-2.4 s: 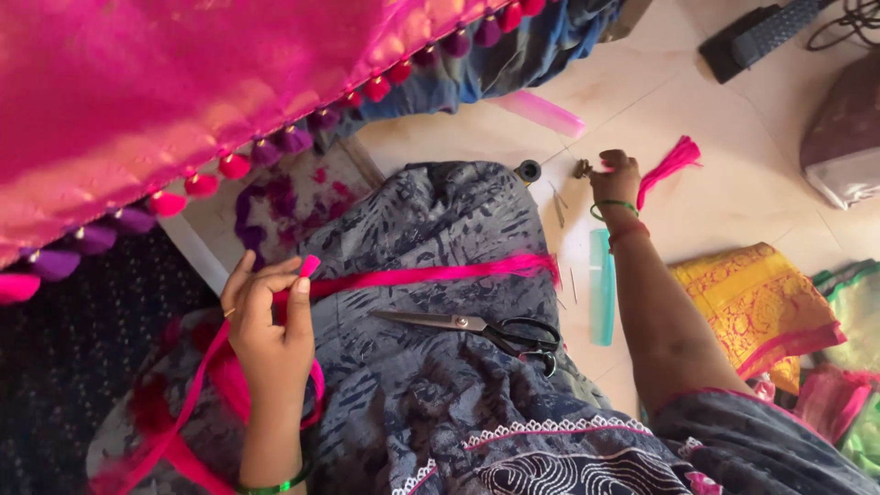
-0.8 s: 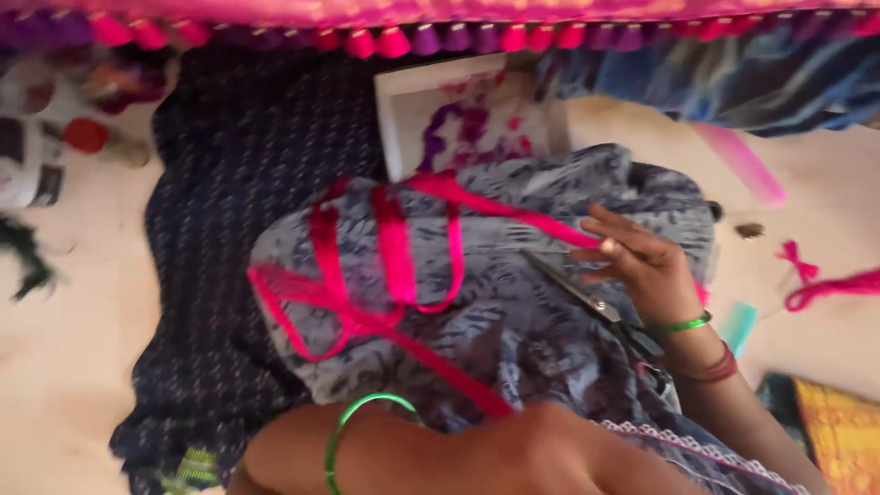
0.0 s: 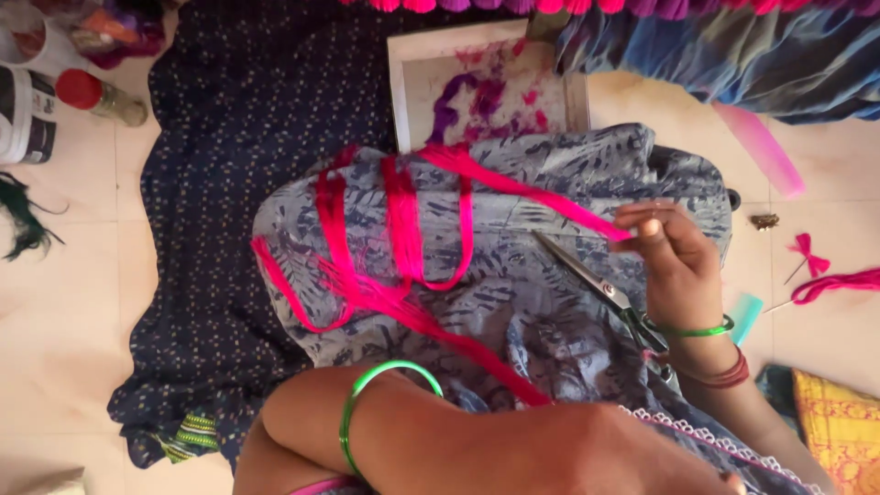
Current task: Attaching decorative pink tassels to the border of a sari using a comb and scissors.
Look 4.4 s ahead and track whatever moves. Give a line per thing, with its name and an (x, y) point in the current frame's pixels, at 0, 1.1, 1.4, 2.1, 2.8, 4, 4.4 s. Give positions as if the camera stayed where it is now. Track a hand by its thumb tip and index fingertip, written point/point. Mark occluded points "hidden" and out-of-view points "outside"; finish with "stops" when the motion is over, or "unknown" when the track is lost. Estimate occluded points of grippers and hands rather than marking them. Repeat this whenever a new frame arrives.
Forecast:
pink silk thread bundle: (426, 326) (412, 300) (409, 303) (403, 300) (413, 305) (594, 215) (695, 170)
left hand: outside (556, 244)/(561, 234) (557, 248)/(563, 239) (561, 265)/(567, 259) (556, 256)/(552, 251) (502, 258)/(491, 240) (350, 130)/(362, 121)
right hand: (654, 218)/(627, 223) (581, 268)/(584, 255) (581, 268)/(581, 254) (579, 271)/(582, 252) (569, 256)/(563, 227) (651, 180)/(642, 174) (545, 225)/(552, 178)

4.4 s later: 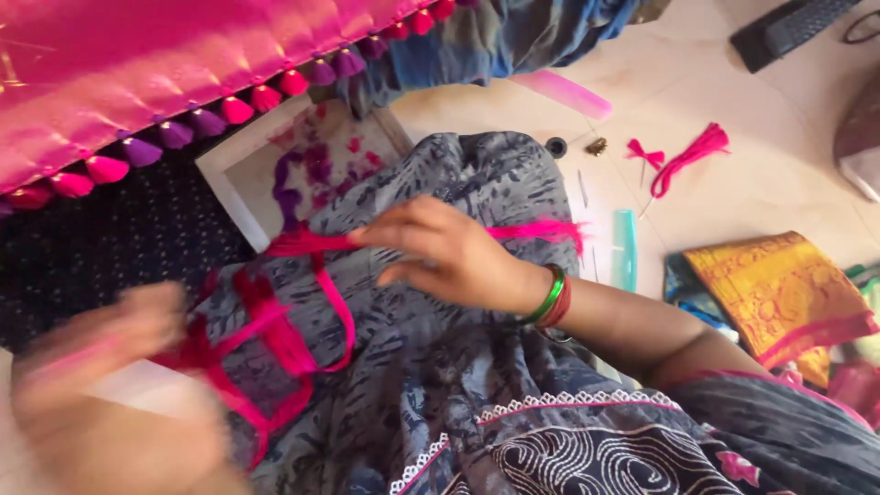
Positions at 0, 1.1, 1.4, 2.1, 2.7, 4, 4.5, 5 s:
pink silk thread bundle: (247, 330) outside (801, 137) (745, 185) stops
pink silk thread bundle: (516, 231) (516, 231) (516, 231) (420, 213) (461, 215) (466, 210) (409, 256) (303, 163)
left hand: (105, 322)/(119, 304) (566, 458)/(574, 477) unknown
right hand: (388, 279)/(366, 241) outside (734, 184)/(745, 171) (516, 236)/(515, 217) (569, 214)/(563, 213) (483, 193)/(474, 184) (446, 143)/(424, 106) (479, 81)/(468, 90)

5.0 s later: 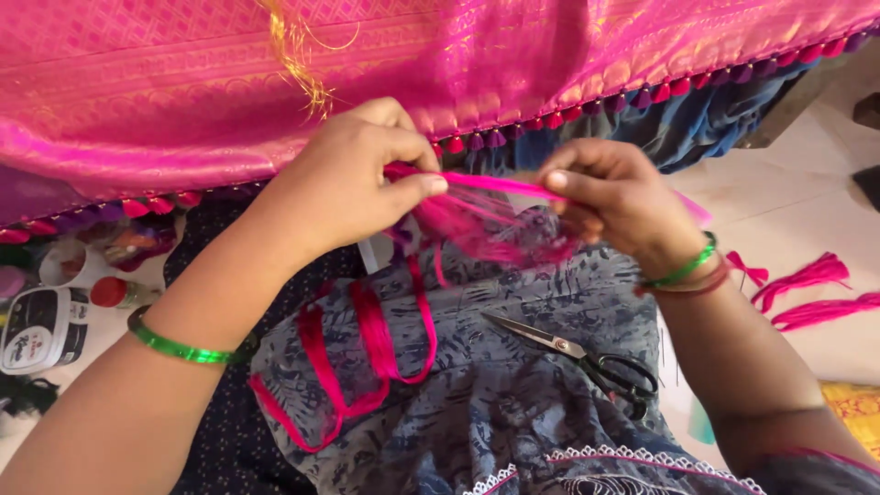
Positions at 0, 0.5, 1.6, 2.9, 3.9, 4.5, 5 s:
pink silk thread bundle: (481, 186) (466, 179) (470, 222) (482, 248) (480, 240) (322, 272) (189, 308)
thin pink thread strand: hidden hidden hidden hidden hidden (529, 230) (569, 227)
left hand: (444, 187)/(428, 179) (464, 170)/(451, 168) (415, 216)/(408, 220) (448, 276)/(454, 290) (446, 233)/(452, 250) (246, 240)/(259, 241) (260, 260)/(271, 266)
right hand: (559, 177)/(549, 182) (472, 196)/(461, 186) (548, 224)/(544, 230) (522, 215)/(534, 219) (450, 289)/(438, 276) (666, 201)/(665, 208) (623, 222)/(606, 211)

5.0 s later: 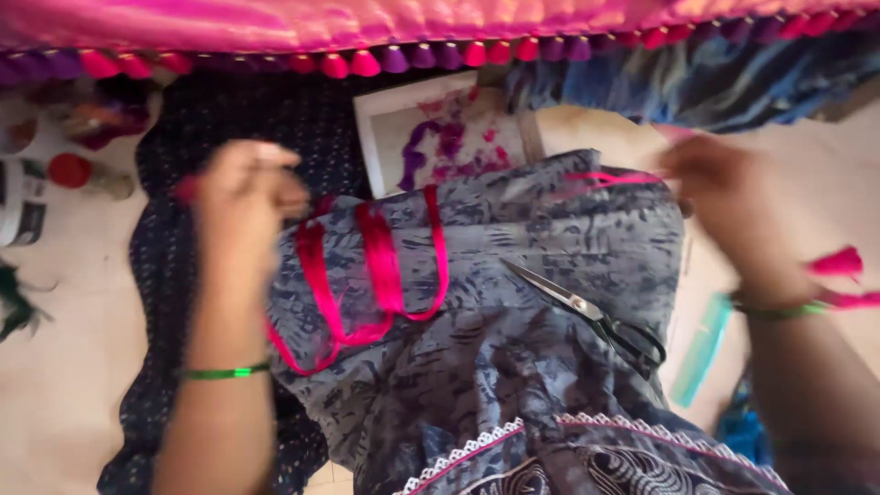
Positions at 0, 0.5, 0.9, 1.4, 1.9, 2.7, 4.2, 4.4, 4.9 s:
teal comb: (701, 349) (701, 349) (701, 349) (701, 349) (701, 349) (725, 350) (711, 251) (699, 258) (750, 264)
pink silk thread bundle: (188, 190) (437, 178) (375, 161) (462, 173) (574, 189) (620, 239) (584, 247) (582, 250) (578, 255)
thin pink thread strand: (619, 179) (607, 165) (549, 232) (633, 251) stops
left hand: (275, 149)/(287, 158) (384, 146)/(381, 148) (427, 166)/(422, 166) (479, 109)/(483, 120) (482, 165)/(476, 164) (532, 241)/(529, 248) (478, 258)/(479, 262) (482, 264)/(483, 268) (470, 269)/(470, 273)
right hand: (689, 183)/(673, 168) (688, 170)/(684, 173) (658, 287)/(656, 280) (684, 207)/(694, 181) (674, 226)/(663, 229) (701, 368)/(725, 380) (726, 300)/(738, 306) (709, 300)/(721, 304) (735, 304)/(744, 314)

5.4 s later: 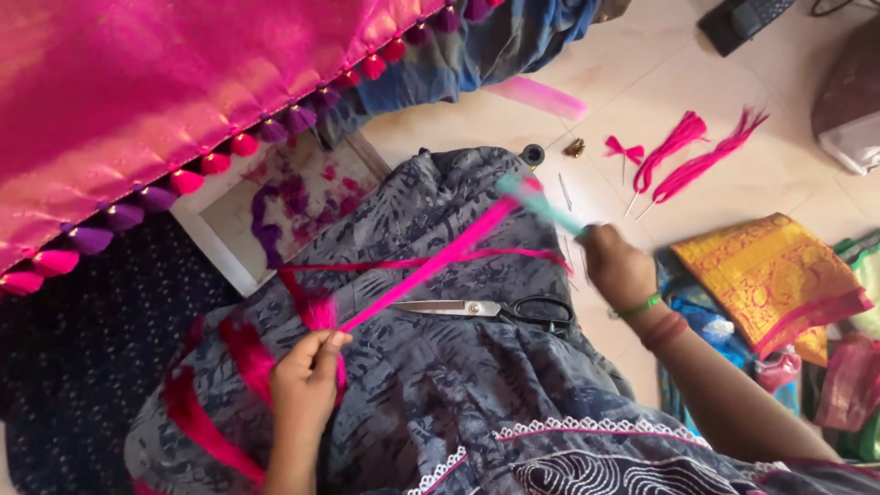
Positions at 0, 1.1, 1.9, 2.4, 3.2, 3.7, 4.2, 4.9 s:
black-handled scissors: (481, 308) (481, 308) (481, 308) (481, 308) (470, 308) (496, 296) (387, 295) (458, 308)
teal comb: (543, 208) (609, 250) (580, 258) stops
pink silk thread bundle: (433, 264) (245, 323) (134, 456) (185, 436) (181, 441) (164, 452) (145, 474) (174, 454)
left hand: (335, 336)/(342, 336) (198, 349)/(187, 342) unknown
right hand: (584, 240)/(591, 235) (601, 229)/(610, 214) (333, 286)/(341, 303) (362, 297)/(373, 300) (535, 341)/(510, 315) (549, 344)/(537, 333) (438, 350)/(453, 339) (613, 199)/(606, 183)

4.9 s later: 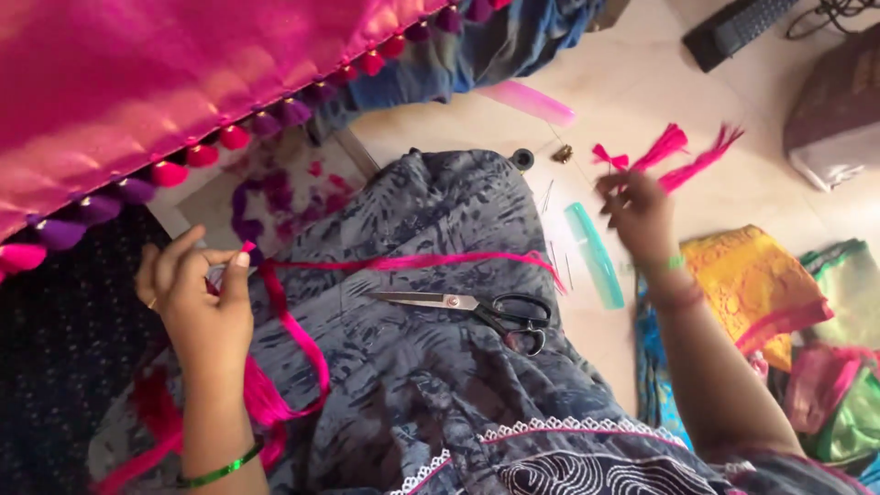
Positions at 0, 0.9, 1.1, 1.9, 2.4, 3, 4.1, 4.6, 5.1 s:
pink silk thread bundle: (151, 454) (172, 413) (188, 411) (131, 479) (136, 471) (137, 472) (133, 489) outside outside
steel needle: hidden hidden (530, 187) (370, 318) (356, 320) (363, 321) hidden hidden hidden
left hand: (247, 260)/(232, 265) (290, 275)/(279, 277) (339, 281)/(338, 277) (325, 320)/(330, 311) (335, 325)/(336, 318) (344, 325)/(345, 319) (356, 336)/(359, 327) (340, 342)/(339, 336) (335, 352)/(334, 341)
right hand: (601, 205)/(596, 189) (570, 176)/(574, 162) (545, 178)/(541, 177) (380, 339)/(370, 316) (364, 340)/(361, 328) (369, 343)/(365, 331) (353, 299)/(340, 312) (339, 361)/(316, 336) (362, 327)/(355, 322)

